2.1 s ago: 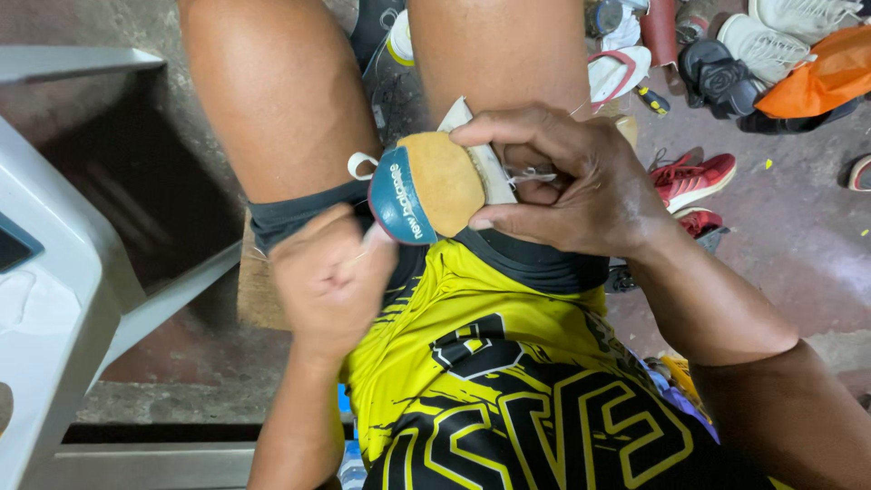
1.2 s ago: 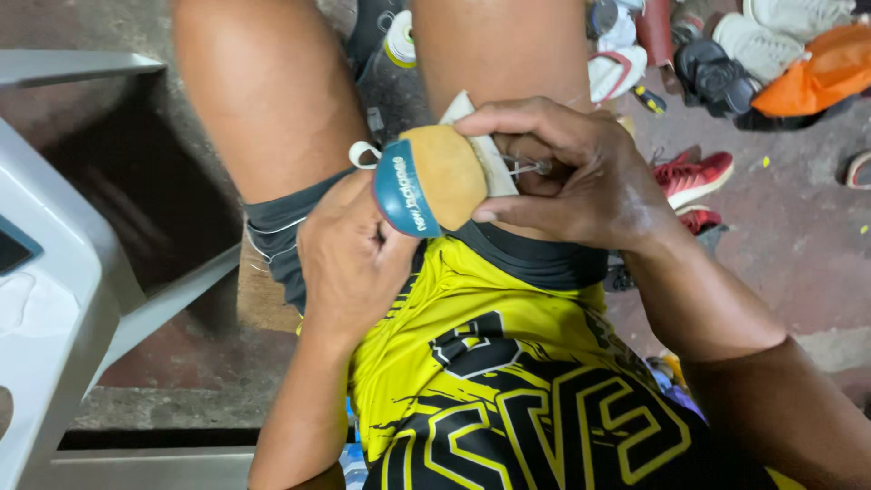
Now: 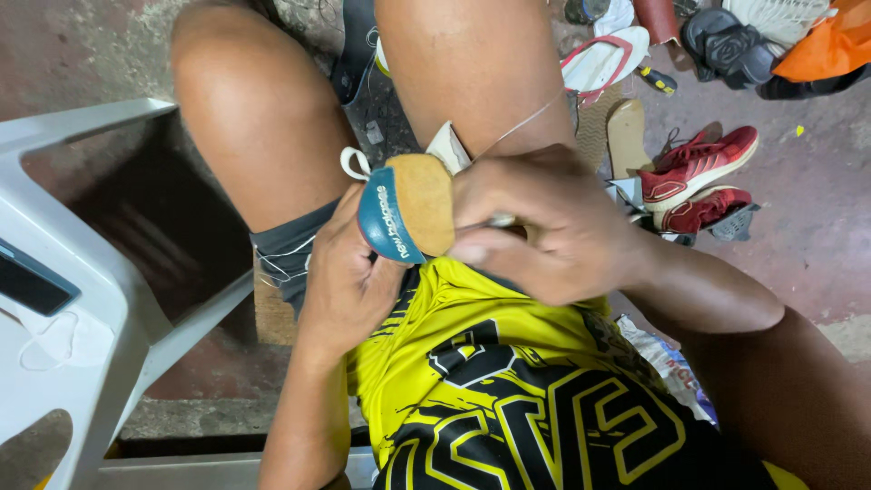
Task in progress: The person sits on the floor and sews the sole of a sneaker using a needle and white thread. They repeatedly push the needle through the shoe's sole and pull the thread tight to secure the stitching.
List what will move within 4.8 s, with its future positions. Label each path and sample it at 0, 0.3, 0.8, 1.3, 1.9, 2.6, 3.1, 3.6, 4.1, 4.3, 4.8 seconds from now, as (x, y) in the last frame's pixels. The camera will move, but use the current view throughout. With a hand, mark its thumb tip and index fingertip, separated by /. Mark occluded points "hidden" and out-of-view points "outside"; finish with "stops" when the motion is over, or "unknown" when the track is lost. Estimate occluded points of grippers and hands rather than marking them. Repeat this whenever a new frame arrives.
tan and teal New Balance sneaker: (415, 204) (414, 199) (398, 214) (374, 212) (378, 208) (406, 202) (410, 200) (417, 203) (433, 192) (423, 188) (417, 203)
wooden-handled stitching needle (awl): (501, 220) (436, 252) (484, 239) (531, 227) (507, 238) (486, 222) (473, 224) (529, 202) (537, 183) (529, 180) (492, 210)
white sewing thread: (517, 128) (517, 128) (517, 128) (517, 128) (517, 128) (517, 128) (517, 128) (336, 255) (386, 261) (356, 270) (275, 277)
left hand: (417, 234)/(416, 204) (432, 249)/(426, 223) (396, 279)/(404, 224) (379, 244)/(381, 205) (394, 256)/(388, 211) (427, 246)/(416, 221) (429, 238)/(418, 220) (313, 271)/(333, 266) (395, 268)/(370, 244) (332, 282)/(330, 277) (397, 226)/(408, 227)
right hand: (460, 257)/(487, 243) (422, 248)/(439, 232) (477, 224)/(481, 220) (512, 224)/(483, 204) (510, 239)/(463, 218) (507, 215)/(480, 208) (513, 232)/(486, 214) (505, 214)/(509, 205) (516, 199)/(505, 187) (516, 194)/(509, 186) (503, 212)/(502, 203)

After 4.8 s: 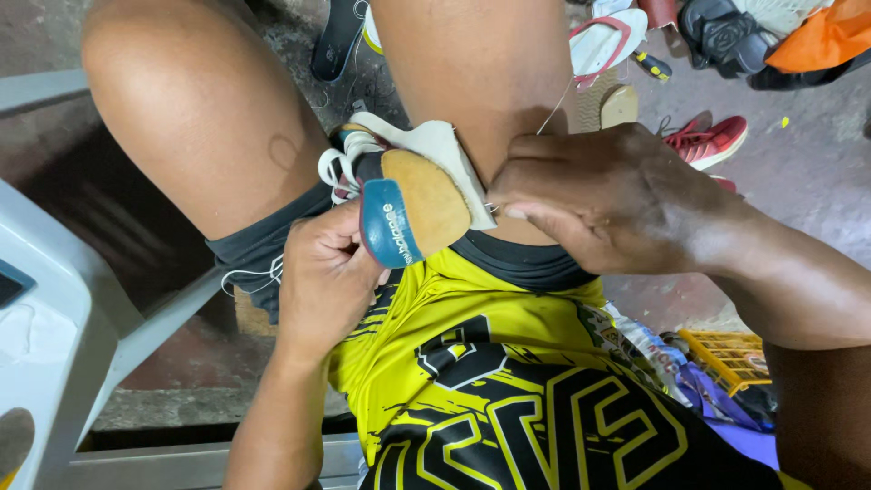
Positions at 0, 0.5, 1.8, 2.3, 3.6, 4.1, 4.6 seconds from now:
tan and teal New Balance sneaker: (415, 197) (409, 197) (409, 192) (409, 192) (359, 194) stops
wooden-handled stitching needle (awl): (498, 208) (488, 208) (487, 199) hidden (516, 231) (551, 253) hidden
white sewing thread: (259, 276) (265, 265) (255, 255) (257, 260) (438, 225) (477, 261) (482, 182)
left hand: (392, 221)/(405, 223) (418, 227)/(420, 219) (403, 220)/(409, 209) (408, 216)/(412, 203) (405, 230)/(390, 222) (446, 267)/(421, 173) (504, 299)/(429, 159)
right hand: (510, 211)/(509, 201) (507, 215)/(510, 205) (521, 207)/(531, 193) (496, 211)/(550, 187) (482, 250)/(486, 217) (519, 282)/(519, 279) (533, 176)/(563, 163)

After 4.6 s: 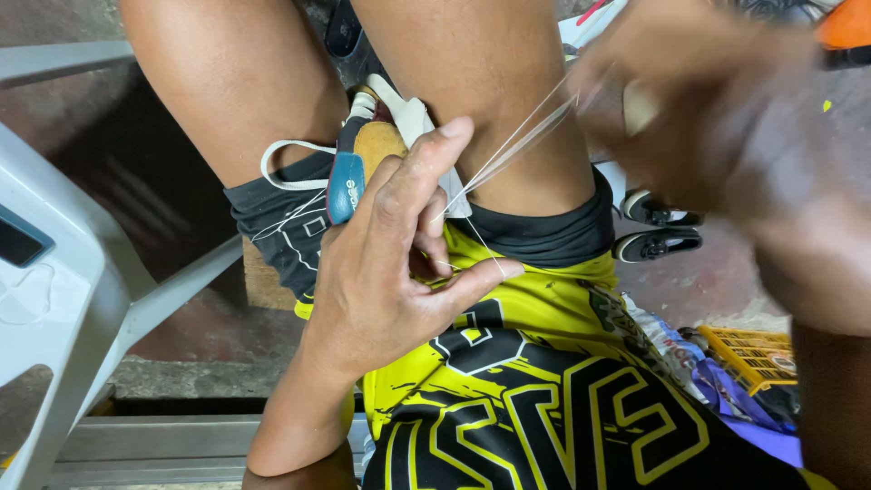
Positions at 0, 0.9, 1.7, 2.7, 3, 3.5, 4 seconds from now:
tan and teal New Balance sneaker: (374, 150) (374, 150) (374, 150) (426, 192) (437, 186) (443, 186) (451, 177)
wooden-handled stitching needle (awl): hidden hidden hidden (524, 187) (559, 175) (627, 172) (607, 173)
white sewing thread: (501, 157) (481, 158) (465, 209) (508, 177) (539, 166) (624, 170) (412, 201)
left hand: (519, 275)/(450, 122) (484, 259)/(427, 127) (445, 237)/(396, 107) (406, 222)/(418, 205) (382, 206)/(359, 239) (473, 234)/(476, 199) (334, 200)/(324, 239)
right hand: (554, 151)/(586, 138) (539, 201)/(519, 180) (570, 266)/(561, 244) (494, 226)/(442, 123) (508, 218)/(482, 113) (562, 214)/(547, 110) (545, 224)/(526, 118)

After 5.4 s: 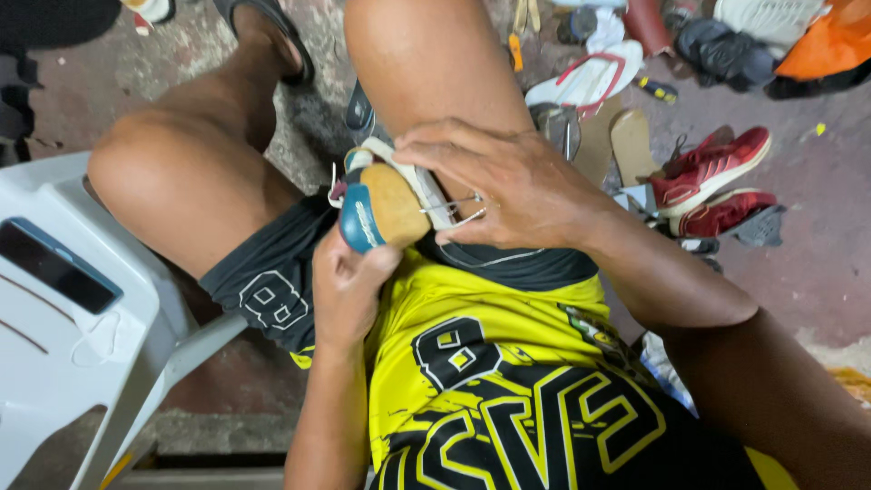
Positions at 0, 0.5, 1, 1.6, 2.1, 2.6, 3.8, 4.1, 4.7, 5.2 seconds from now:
tan and teal New Balance sneaker: (386, 204) (349, 212) (340, 213) (365, 206) (368, 207) (372, 202) (407, 181) (413, 188) (428, 189) (447, 176)
wooden-handled stitching needle (awl): (465, 200) (443, 234) (418, 238) (451, 231) (435, 227) hidden (538, 156) (553, 155) (575, 148) (577, 137)
white sewing thread: (465, 216) (476, 275) (476, 275) (476, 275) (476, 275) (476, 275) (465, 264) (476, 264) (505, 258) (448, 213)
left hand: (381, 241)/(387, 207) (332, 244)/(342, 202) (342, 251)/(341, 203) (411, 256)/(375, 216) (415, 255)/(364, 205) (421, 249)/(371, 200) (301, 263)/(301, 243) (392, 242)/(388, 234) (415, 256)/(413, 228) (327, 263)/(326, 258)
right hand: (444, 248)/(402, 151) (461, 237)/(435, 221) (446, 239)/(391, 226) (463, 224)/(431, 220) (472, 222)/(440, 217) (470, 229)/(439, 212) (503, 185)/(502, 179) (523, 181)/(521, 177) (553, 168)/(546, 169) (557, 165)/(552, 165)

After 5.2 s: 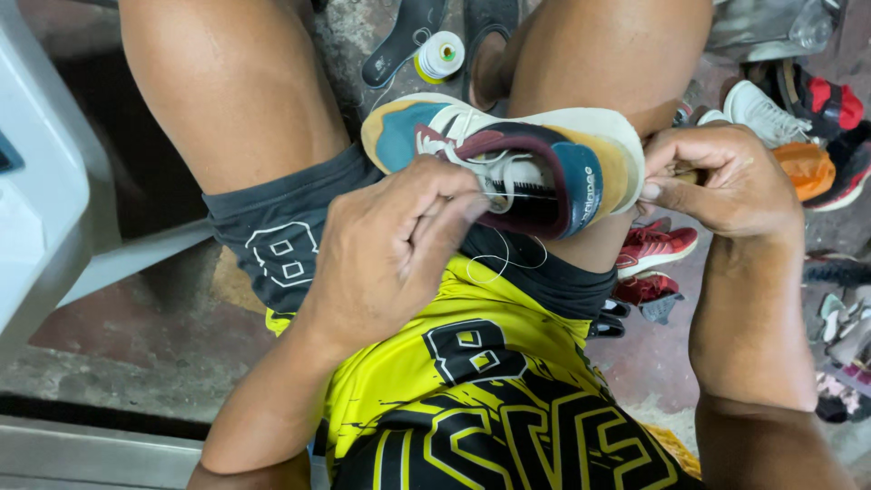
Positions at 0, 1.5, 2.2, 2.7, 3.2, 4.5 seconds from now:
tan and teal New Balance sneaker: (514, 161) (465, 163) (448, 174) (515, 150) stops
wooden-handled stitching needle (awl): (680, 174) hidden (581, 174) hidden hidden hidden
white sewing thread: (504, 197) (502, 241) (528, 214) (539, 212) (569, 253) (569, 258)
left hand: (465, 206)/(464, 200) (467, 192)/(461, 188) (448, 206)/(445, 201) (438, 206)/(437, 176) (563, 210)/(562, 203) (580, 297)/(617, 174)
right hand: (646, 192)/(642, 190) (586, 215)/(587, 196) (560, 211)/(633, 187) (573, 222)/(619, 211) (555, 288)/(573, 241) (576, 244)/(582, 235)

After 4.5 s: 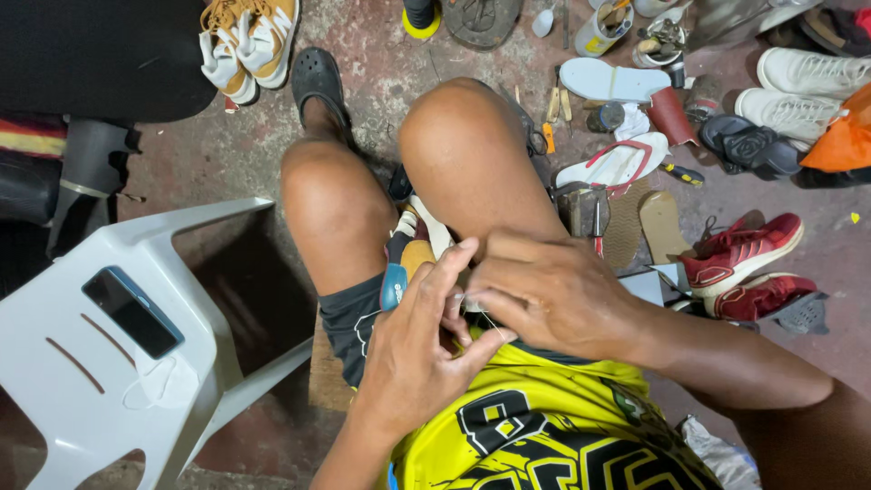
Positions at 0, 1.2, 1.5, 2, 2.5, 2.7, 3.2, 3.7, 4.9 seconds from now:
tan and teal New Balance sneaker: (411, 252) (422, 270) (428, 265) (416, 261) (420, 264) (428, 260) (455, 251) (425, 260) (412, 263)
wooden-handled stitching needle (awl): hidden (492, 269) (503, 257) (495, 260) (497, 259) (507, 257) (559, 233) (502, 254) (488, 215)
white sewing thread: (476, 310) (480, 271) (488, 259) (488, 264) (341, 279) (307, 290) (279, 364) (479, 248) (479, 160)
left hand: (505, 339)/(466, 242) (388, 285)/(379, 282) (418, 286)/(428, 280) (337, 318)/(309, 370) (287, 330)/(283, 320) (284, 317)/(274, 310) (232, 333)/(184, 314) (429, 282)/(433, 265) (403, 283)/(421, 255)
right hand: (487, 297)/(490, 288) (463, 312)/(444, 233) (470, 301)/(451, 232) (464, 298)/(442, 229) (468, 296)/(446, 227) (479, 295)/(461, 225) (528, 275)/(518, 196) (474, 292)/(452, 220) (449, 252)/(467, 253)

